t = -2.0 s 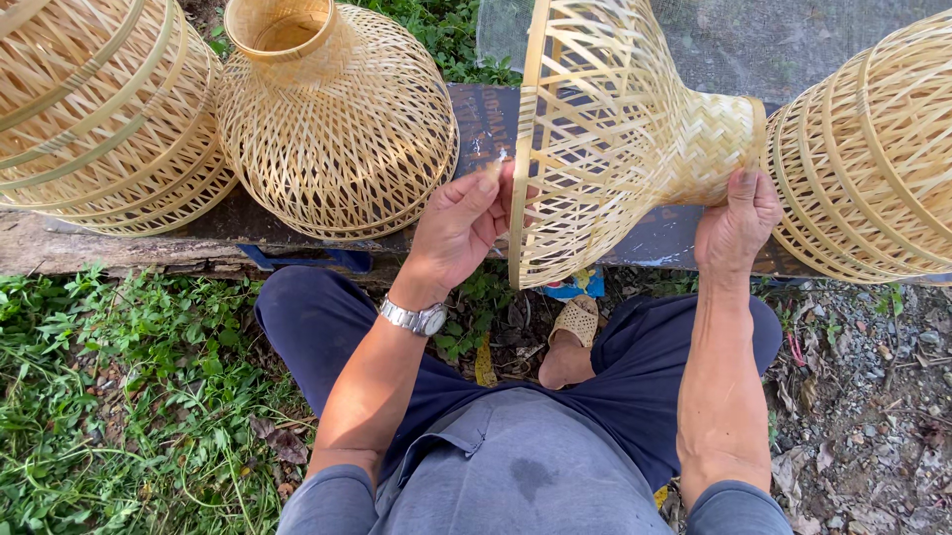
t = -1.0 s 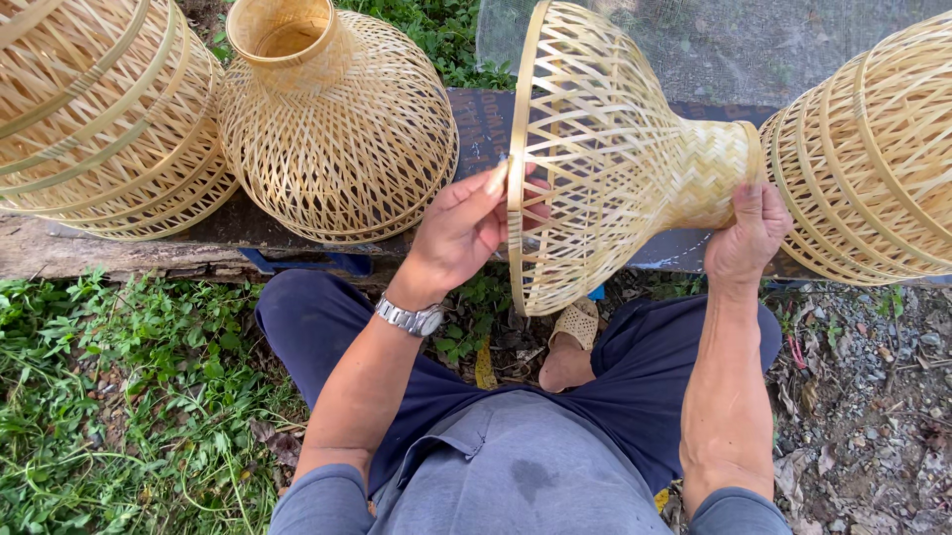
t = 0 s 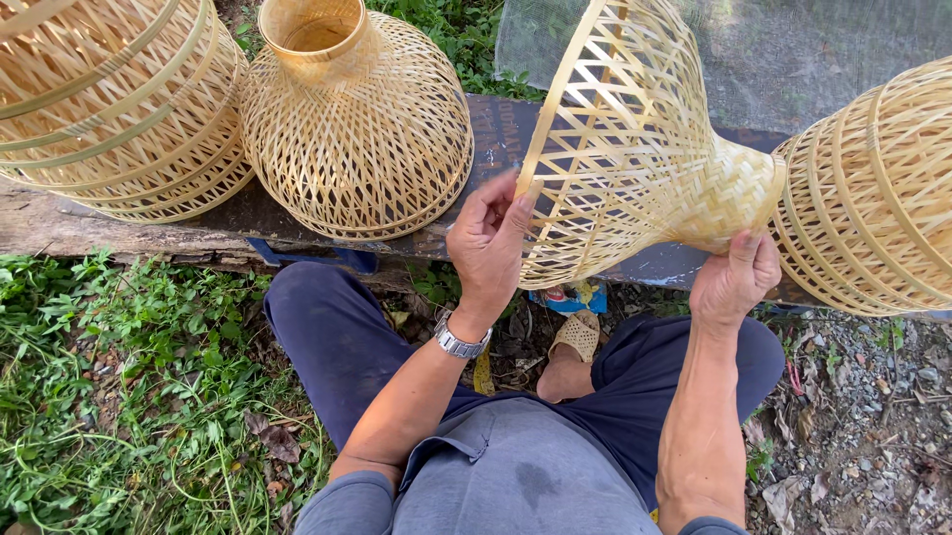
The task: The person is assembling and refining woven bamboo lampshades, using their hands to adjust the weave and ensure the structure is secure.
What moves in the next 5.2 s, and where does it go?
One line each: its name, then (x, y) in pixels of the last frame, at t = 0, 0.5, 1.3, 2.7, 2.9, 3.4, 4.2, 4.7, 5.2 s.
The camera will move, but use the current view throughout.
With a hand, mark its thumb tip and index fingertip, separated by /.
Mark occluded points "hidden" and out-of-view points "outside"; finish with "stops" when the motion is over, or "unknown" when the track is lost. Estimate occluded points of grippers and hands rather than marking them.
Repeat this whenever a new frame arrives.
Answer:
woven bamboo lampshade: (643, 156) (634, 159) (628, 169) (626, 166) (631, 164) (626, 176) (633, 165) (629, 161) (640, 165)
left hand: (528, 202)/(515, 171) (524, 219)/(515, 198) (536, 236)/(549, 231) (514, 211)/(507, 192) (508, 177)/(526, 146) (532, 214)/(548, 208) (550, 198)/(535, 173) (531, 200)/(522, 183) (567, 153)/(552, 104)
right hand: (751, 236)/(734, 227) (732, 243)/(724, 218) (728, 219)/(715, 214) (705, 238)/(693, 217) (717, 241)/(703, 224) (715, 248)/(706, 229) (725, 234)/(704, 218) (715, 238)/(698, 215) (721, 253)/(695, 252)

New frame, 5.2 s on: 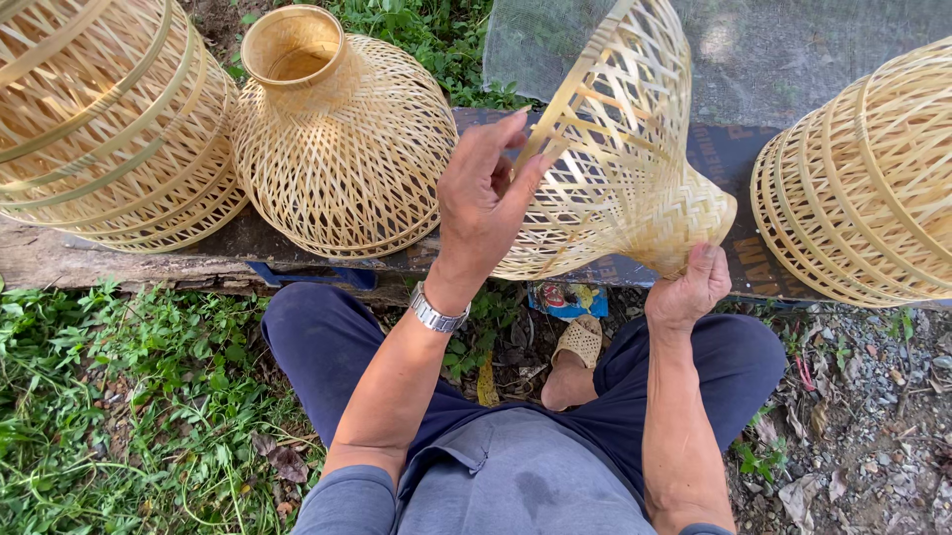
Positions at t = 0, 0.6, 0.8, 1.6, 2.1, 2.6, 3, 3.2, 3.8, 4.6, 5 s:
woven bamboo lampshade: (620, 166) (610, 162) (607, 163) (620, 154) (602, 148) (614, 133) (618, 147) (654, 134) (675, 144) (641, 199) (631, 166)
left hand: (543, 161)/(523, 114) (514, 158)/(507, 137) (510, 156)/(504, 144) (507, 161)/(496, 130) (516, 195)/(516, 179) (495, 174)/(496, 160) (556, 239)/(563, 217) (590, 285)/(589, 251) (483, 198)/(464, 164) (588, 74)/(606, 100) (549, 138)/(546, 109)
right hand: (712, 248)/(686, 249) (703, 243)/(682, 249) (701, 240)/(679, 250) (708, 241)/(686, 260) (706, 193)/(682, 187) (701, 215)/(691, 208) (715, 206)/(704, 184) (718, 211)/(705, 191) (717, 224)/(691, 222) (754, 239)/(746, 218) (733, 220)/(722, 223)

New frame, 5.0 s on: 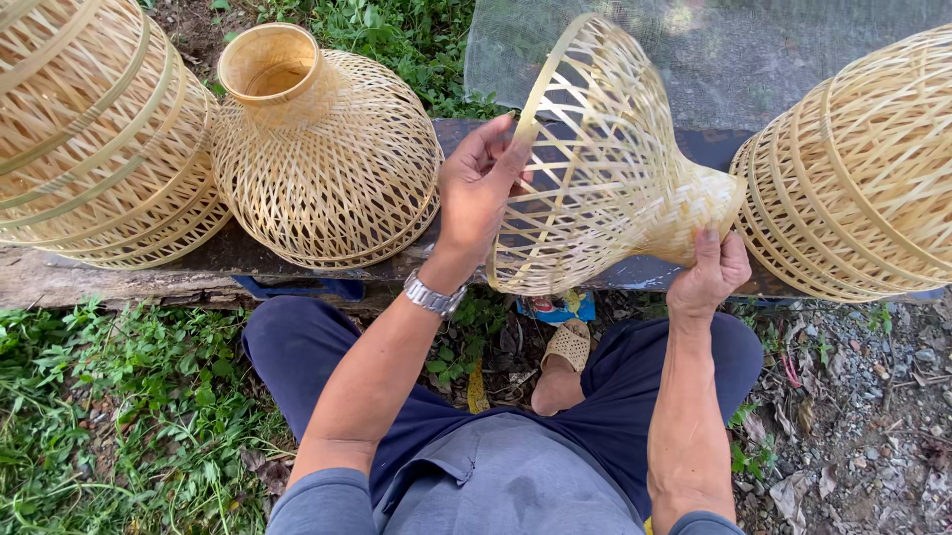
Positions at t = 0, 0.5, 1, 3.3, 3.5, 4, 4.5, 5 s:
woven bamboo lampshade: (607, 175) (609, 161) (595, 160) (310, 136) (293, 154) (293, 155) (316, 151) (312, 153)
left hand: (526, 150)/(523, 122) (490, 164)/(488, 143) (487, 164)/(487, 158) (287, 246)/(283, 233) (288, 252)/(285, 235) (280, 253)/(294, 239) (319, 255)/(325, 257) (295, 257)/(301, 252)
right hand: (708, 225)/(698, 228) (706, 247)/(695, 250) (709, 243)/(702, 236) (312, 19)/(340, 27) (273, 49)/(314, 50) (276, 63)/(306, 58) (289, 64)/(316, 58) (299, 69)/(328, 65)

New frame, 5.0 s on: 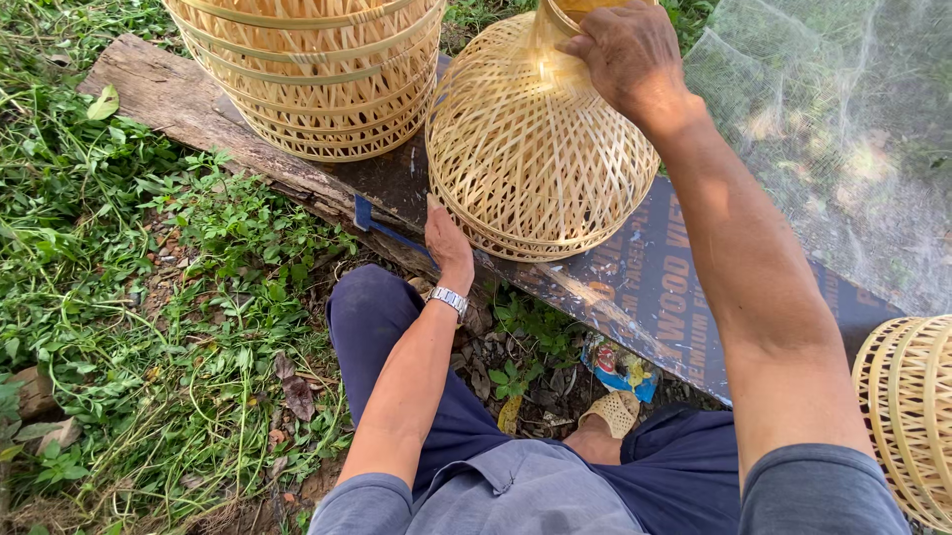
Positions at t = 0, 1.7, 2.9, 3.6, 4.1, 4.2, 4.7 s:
woven bamboo lampshade: (543, 126) (592, 132) stops
woven bamboo lampshade: hidden outside (922, 299) (787, 282) stops
left hand: (434, 202)/(431, 198) (555, 349)/(573, 332) (580, 350)/(590, 337) (581, 340)/(591, 321) (583, 334)/(591, 316) (584, 333)/(591, 316) (572, 342)/(580, 326)
right hand: (571, 46)/(598, 56) outside (891, 255)/(928, 265) (877, 310)/(892, 314) (743, 356)/(758, 341) (672, 368)/(682, 340) (724, 287)/(673, 283)

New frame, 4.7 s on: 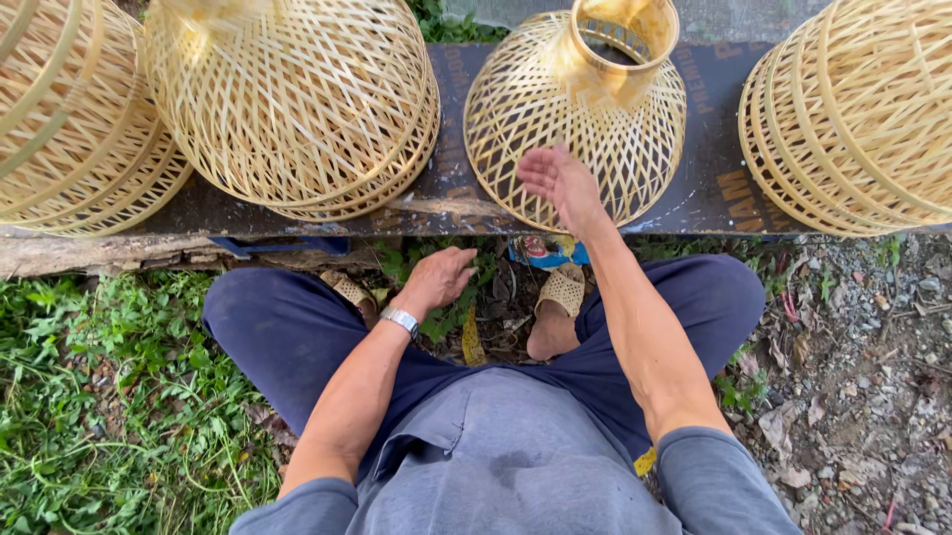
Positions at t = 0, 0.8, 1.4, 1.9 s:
woven bamboo lampshade: (576, 113) (579, 109) (604, 112) (606, 116)
left hand: (472, 273)/(475, 254) (479, 268)/(480, 249) (545, 183)/(550, 172) (555, 184)/(559, 175)
right hand: (555, 150)/(516, 171) (600, 78)/(613, 49) (589, 197)/(593, 191) (590, 199)/(590, 189)

